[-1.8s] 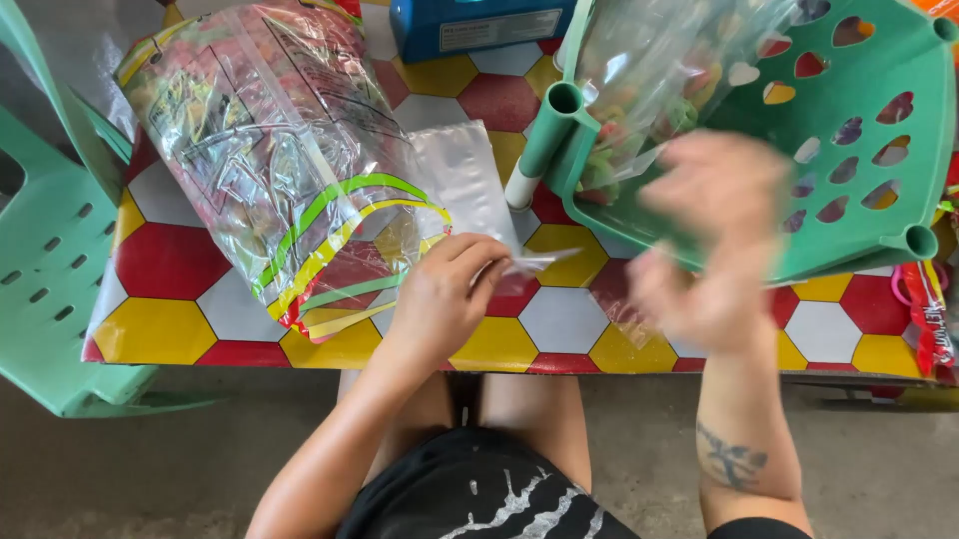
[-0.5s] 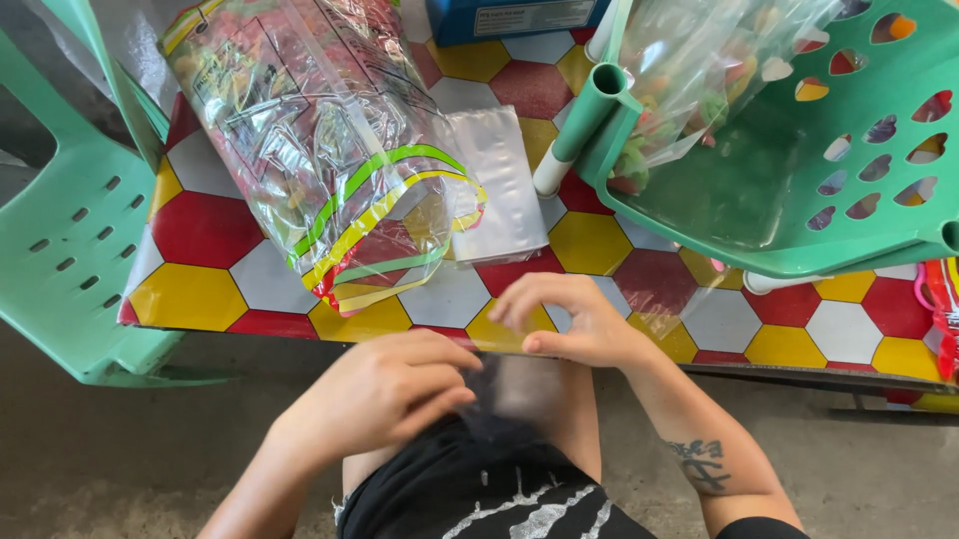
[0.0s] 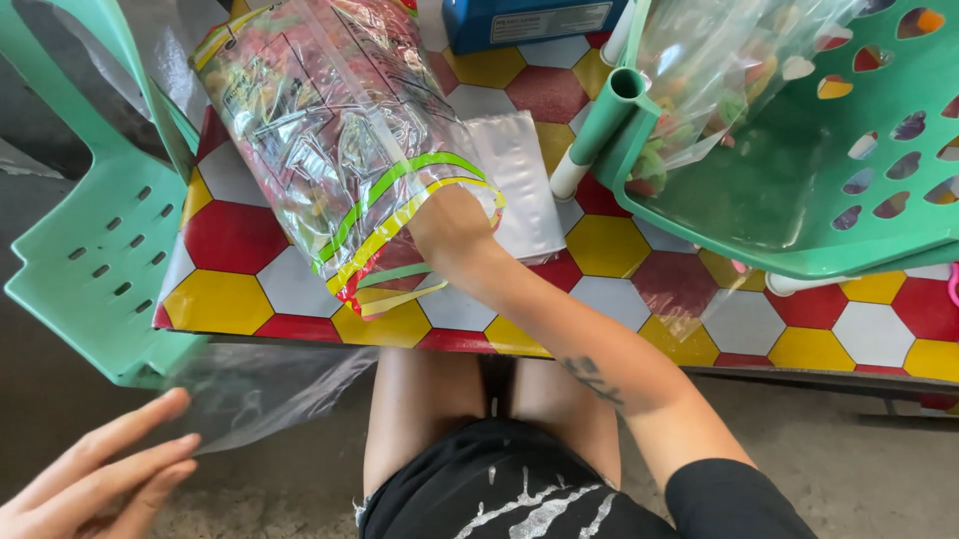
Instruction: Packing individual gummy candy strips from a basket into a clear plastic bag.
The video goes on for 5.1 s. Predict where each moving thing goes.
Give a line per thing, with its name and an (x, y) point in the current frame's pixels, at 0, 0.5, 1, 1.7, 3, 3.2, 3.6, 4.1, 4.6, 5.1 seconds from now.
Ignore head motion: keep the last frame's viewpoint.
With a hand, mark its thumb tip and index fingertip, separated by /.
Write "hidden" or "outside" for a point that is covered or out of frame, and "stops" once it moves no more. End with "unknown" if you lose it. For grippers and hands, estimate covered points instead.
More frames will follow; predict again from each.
small clear plastic bag: (270, 392) (348, 373) (405, 301) (479, 276) (347, 319) (340, 312) (347, 306) (432, 296) (427, 297) (339, 314)
orange, pink and green gummy strips: hidden hidden (509, 202) (526, 254) (362, 332) (352, 325) (359, 320) (423, 306) hidden hidden
green and red gummy strips: hidden hidden hidden hidden hidden hidden hidden (503, 234) (438, 306) (347, 330)
left hand: (187, 467)/(195, 439) (293, 425)/(293, 407) (384, 348)/(384, 335) (500, 313)/(492, 308) (357, 362)/(346, 356) (352, 355)/(348, 348) (357, 350)/(353, 346) (442, 334)/(443, 322) (453, 346)/(448, 332) (350, 351)/(343, 346)
right hand: (437, 221)/(438, 245) (420, 211)/(445, 221) (532, 206)/(521, 173) (554, 248)/(543, 239) (401, 140)/(419, 141) (388, 136)/(395, 138) (456, 182)/(437, 169) (515, 220)/(492, 213) (419, 301)/(403, 275) (421, 238)/(443, 240)

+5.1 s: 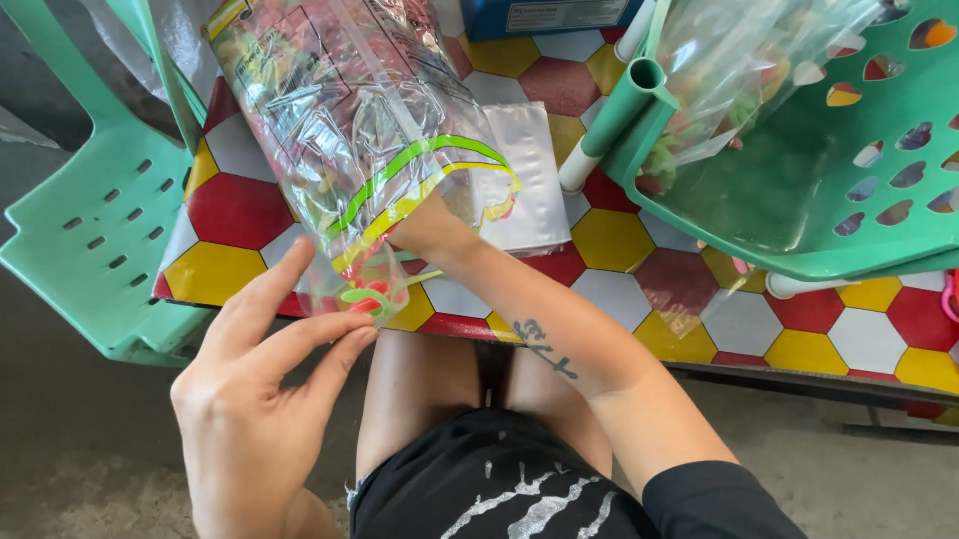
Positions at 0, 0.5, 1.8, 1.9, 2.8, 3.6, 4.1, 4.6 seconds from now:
small clear plastic bag: (357, 281) (383, 269) (365, 278) (371, 276) (451, 247) (498, 230) (589, 247) (768, 86)
green and red gummy strips: (364, 298) (385, 283) (380, 292) (383, 291) hidden hidden hidden hidden
long green and pink gummy strips: hidden hidden hidden hidden (494, 184) (495, 249) hidden hidden
left hand: (366, 320)/(359, 314) (386, 301)/(381, 296) (374, 316)/(370, 309) (377, 314)/(373, 307) (455, 290)/(456, 279) (501, 273)/(499, 266) (580, 252)/(604, 233) (551, 261)/(559, 252)
right hand: (431, 220)/(453, 224) (463, 220)/(456, 215) (407, 128)/(413, 133) (407, 103)/(412, 116) (532, 180)/(519, 154) (614, 159)/(611, 118) (525, 295)/(531, 263) (743, 128)/(770, 88)

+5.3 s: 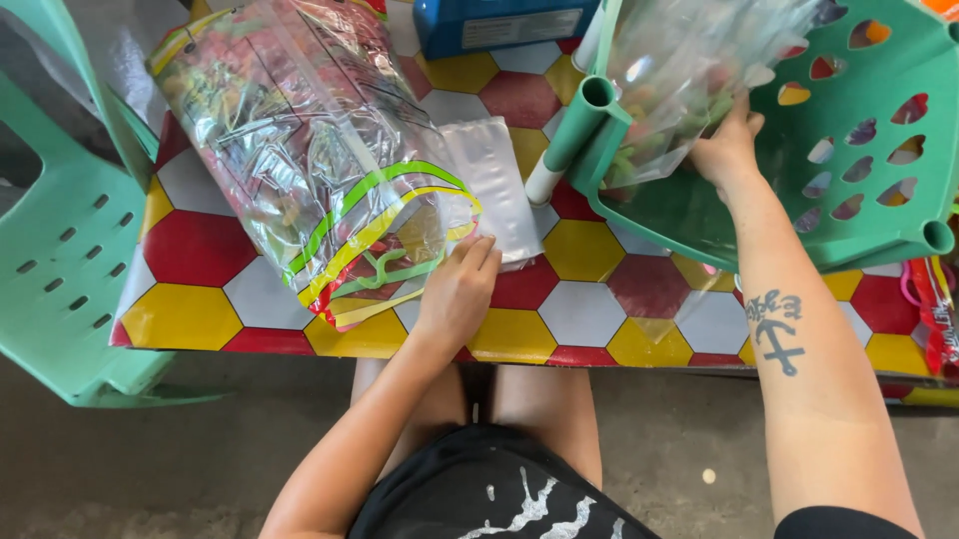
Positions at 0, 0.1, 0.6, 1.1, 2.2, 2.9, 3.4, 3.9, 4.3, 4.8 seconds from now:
small clear plastic bag: (697, 90) (693, 83) (713, 102) hidden hidden hidden hidden hidden hidden hidden
small clear plastic bag: hidden hidden (493, 190) (516, 249) (251, 428) (329, 388) (364, 314) (484, 305) (400, 323) (334, 337)
pink and green gummy strips: hidden hidden hidden hidden hidden hidden (481, 204) (511, 213) (410, 341) (347, 361)
left hand: (478, 269)/(494, 255) (478, 267)/(489, 261) (499, 244)/(493, 248) (508, 251)/(522, 249) (164, 530)/(172, 486) (271, 441)/(282, 419) (343, 357)/(342, 350) (496, 338)/(494, 330) (407, 375)/(405, 361) (334, 384)/(333, 374)
right hand: (671, 132)/(727, 79) (666, 130)/(724, 65) (762, 112)/(846, 38) (537, 271)/(535, 241) (362, 236)/(368, 241) (409, 205)/(440, 224) (489, 218)/(483, 191) (507, 244)/(508, 206) (479, 233)/(455, 232) (409, 239)/(399, 253)

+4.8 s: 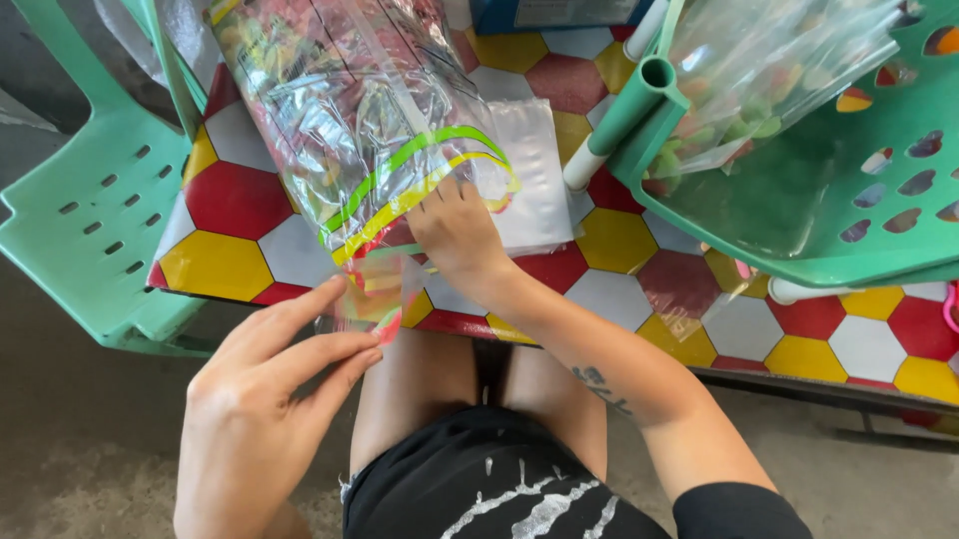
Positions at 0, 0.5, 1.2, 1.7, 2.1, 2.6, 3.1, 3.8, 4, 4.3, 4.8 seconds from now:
small clear plastic bag: (375, 299) (408, 306) (291, 317) (311, 310) (331, 303) (493, 271) (519, 263) (513, 271) (502, 268) (502, 259) (501, 256)
green gummy strip: hidden (430, 287) (328, 320) (340, 323) (350, 320) hidden hidden hidden hidden hidden hidden
red, yellow and green gummy strips: hidden hidden hidden hidden hidden (564, 171) (549, 203) (540, 217) (551, 193) (566, 164) (555, 132)
left hand: (371, 346)/(371, 336) (423, 348)/(421, 337) (283, 354)/(276, 356) (310, 350)/(305, 346) (337, 346)/(335, 335) (507, 311)/(504, 301) (533, 307)/(533, 295) (527, 314)/(522, 306) (509, 314)/(509, 303) (502, 297)/(503, 292) (491, 236)/(489, 231)
right hand: (443, 217)/(432, 230) (442, 312)/(436, 289) (413, 182)/(399, 181) (400, 185)/(389, 184) (477, 223)/(467, 216) (576, 199)/(578, 158) (556, 234)/(561, 193) (548, 246)/(552, 223) (552, 215)/(561, 182) (567, 178)/(590, 151) (553, 148)/(582, 120)

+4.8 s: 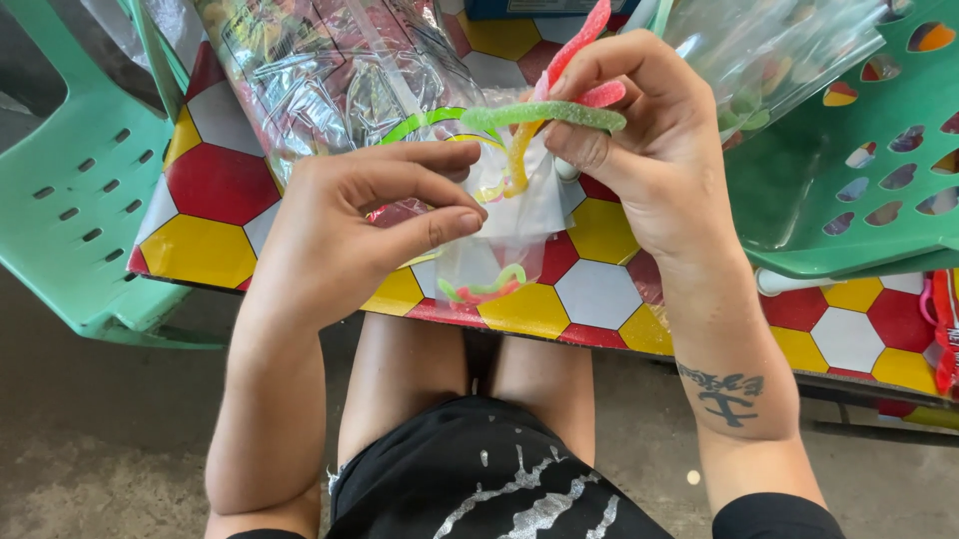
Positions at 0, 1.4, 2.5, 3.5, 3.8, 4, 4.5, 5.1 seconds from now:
small clear plastic bag: (487, 240) (391, 252) (377, 252) (402, 262) (450, 253) (471, 249) (555, 252) (819, 197)
red, yellow and green gummy strips: (542, 112) (395, 271) (388, 276) (408, 278) hidden hidden hidden hidden
green gummy strips: hidden hidden hidden (487, 186) (517, 202) (516, 219) (550, 254) (777, 236)
left hand: (477, 218)/(475, 214) (384, 297)/(384, 278) (388, 308)/(385, 301) (412, 302)/(410, 288) (462, 295)/(465, 279) (481, 296)/(485, 279) (543, 289)/(539, 278) (562, 264)/(554, 184)
right hand: (540, 129)/(569, 100) (450, 206)/(432, 191) (401, 122)/(419, 100) (509, 163)/(505, 145) (576, 164)/(566, 139) (555, 193)/(543, 182) (641, 234)/(633, 163) (720, 246)/(757, 209)

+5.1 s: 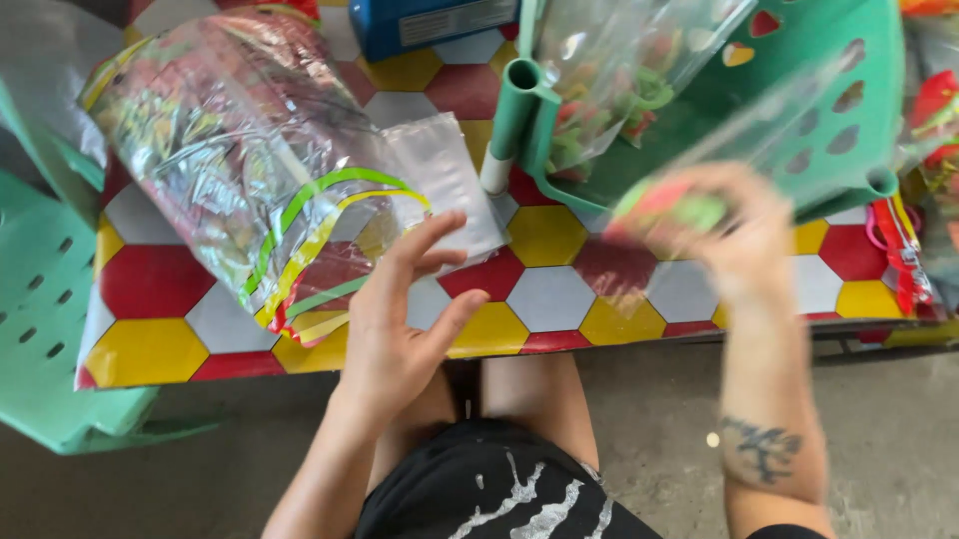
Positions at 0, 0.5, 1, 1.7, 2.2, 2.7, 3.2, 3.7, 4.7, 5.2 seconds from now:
small clear plastic bag: (719, 165) (660, 87) (648, 72) (632, 46) (631, 68) hidden hidden hidden hidden hidden
small clear plastic bag: hidden hidden hidden hidden (443, 193) (460, 207) (469, 287) (477, 365) (266, 436) (331, 430)
bunch of filled clear candy bags: (622, 75) (609, 80) (616, 69) (616, 43) (613, 52) (577, 59) stops
left hand: (481, 292)/(452, 219) (477, 272)/(481, 267) (476, 268)/(475, 246) (468, 265)/(469, 255) (453, 249)/(444, 254) (476, 255)/(476, 261) (456, 301)/(468, 318) (456, 422)/(433, 421) (246, 519)/(238, 506) (305, 500)/(295, 495)
right hand: (643, 231)/(669, 188) (615, 130)/(669, 76) (612, 123)/(661, 41) (610, 120)/(665, 24) (624, 124)/(690, 20) (495, 258)/(485, 264) (511, 284)/(507, 290) (498, 329)/(498, 333) (366, 238)/(363, 224) (398, 236)/(387, 221)

